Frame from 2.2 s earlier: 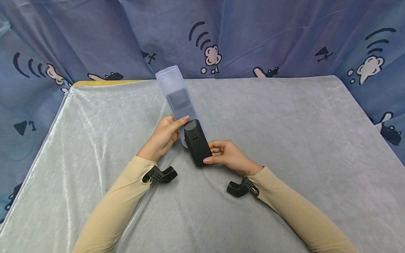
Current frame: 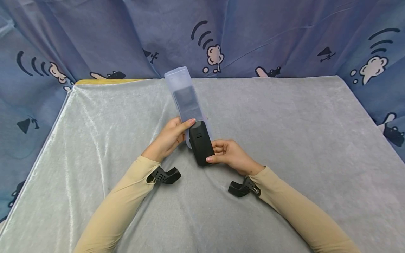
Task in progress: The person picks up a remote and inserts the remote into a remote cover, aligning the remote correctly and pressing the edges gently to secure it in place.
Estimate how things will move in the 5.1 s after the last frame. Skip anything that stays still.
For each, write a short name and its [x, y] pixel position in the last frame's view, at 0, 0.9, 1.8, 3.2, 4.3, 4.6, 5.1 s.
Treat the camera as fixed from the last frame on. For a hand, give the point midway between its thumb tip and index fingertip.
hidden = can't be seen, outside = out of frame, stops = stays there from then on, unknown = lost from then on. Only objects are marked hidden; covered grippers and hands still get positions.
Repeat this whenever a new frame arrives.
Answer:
left hand: [204, 120] [205, 121] [205, 124] [208, 123] [202, 129] [199, 130] [206, 131]

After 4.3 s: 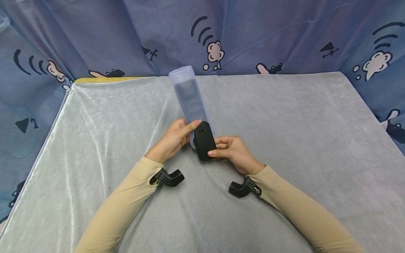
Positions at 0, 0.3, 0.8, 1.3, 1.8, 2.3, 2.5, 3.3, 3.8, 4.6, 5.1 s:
translucent silicone remote cover: [192, 107] [193, 107] [194, 109] [195, 110] [196, 110] [197, 112] [197, 112] [194, 111] [189, 114] [191, 115] [193, 115]
left hand: [202, 128] [199, 129] [206, 129] [207, 131] [201, 133] [211, 132] [210, 132] [206, 128] [204, 114] [207, 117] [208, 118]

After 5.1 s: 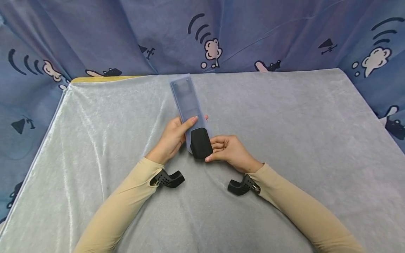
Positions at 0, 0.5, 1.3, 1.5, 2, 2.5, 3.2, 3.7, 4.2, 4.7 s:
right hand: [212, 153] [211, 153] [212, 152] [212, 152] [213, 150] [219, 138] [224, 138] [223, 139] [221, 144] [217, 145]

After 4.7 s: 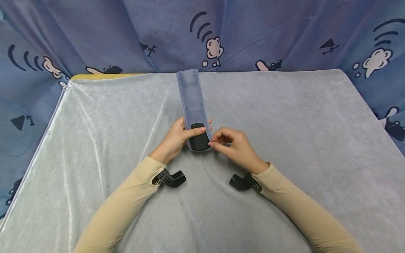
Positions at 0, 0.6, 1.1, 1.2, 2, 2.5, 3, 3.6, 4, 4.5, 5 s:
black remote control: [194, 111] [200, 115] [203, 118] [205, 118] [221, 106] [221, 105] [222, 104] [220, 105] [223, 104] [225, 104] [221, 106]
translucent silicone remote cover: [194, 110] [200, 115] [203, 118] [205, 117] [221, 105] [221, 104] [222, 104] [220, 105] [223, 103] [225, 103] [221, 106]
left hand: [212, 123] [216, 129] [218, 132] [218, 133] [207, 142] [210, 137] stops
right hand: [218, 144] [220, 114] [207, 107] [208, 107] [226, 94] stops

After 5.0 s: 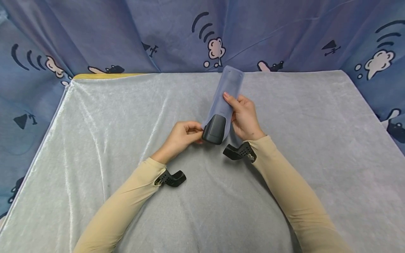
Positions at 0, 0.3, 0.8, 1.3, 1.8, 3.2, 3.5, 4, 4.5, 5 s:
black remote control: [223, 107] [227, 104] [230, 103] [231, 103] [231, 98] [198, 106] [193, 103] [190, 102] [191, 104] [193, 105]
translucent silicone remote cover: [223, 106] [227, 103] [230, 103] [231, 103] [231, 98] [198, 106] [193, 103] [190, 102] [191, 104] [193, 105]
left hand: [211, 134] [211, 135] [212, 135] [212, 133] [224, 146] [212, 125] [209, 122] stops
right hand: [231, 94] [235, 91] [239, 89] [243, 90] [240, 86] [218, 106] [222, 122] [219, 127] stops

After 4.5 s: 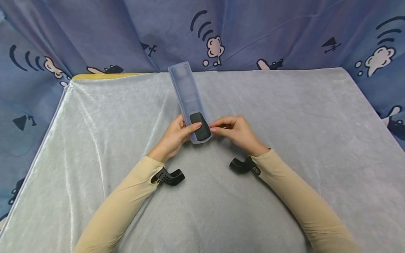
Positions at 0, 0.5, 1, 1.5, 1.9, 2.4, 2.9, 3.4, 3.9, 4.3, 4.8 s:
black remote control: [190, 103] [192, 105] [194, 106] [195, 108] [199, 110] [208, 110] [209, 113] [209, 114] [203, 118] [201, 119] [203, 115]
translucent silicone remote cover: [190, 103] [192, 105] [194, 106] [195, 108] [199, 110] [208, 110] [209, 113] [209, 114] [203, 118] [201, 119] [203, 115]
left hand: [206, 121] [207, 122] [208, 123] [207, 126] [209, 127] [215, 130] [217, 129] [208, 119] [212, 120] [212, 123] [208, 117]
right hand: [217, 129] [218, 130] [221, 134] [221, 137] [217, 137] [224, 116] [222, 116] [223, 115] [218, 120] [217, 123] [214, 125]

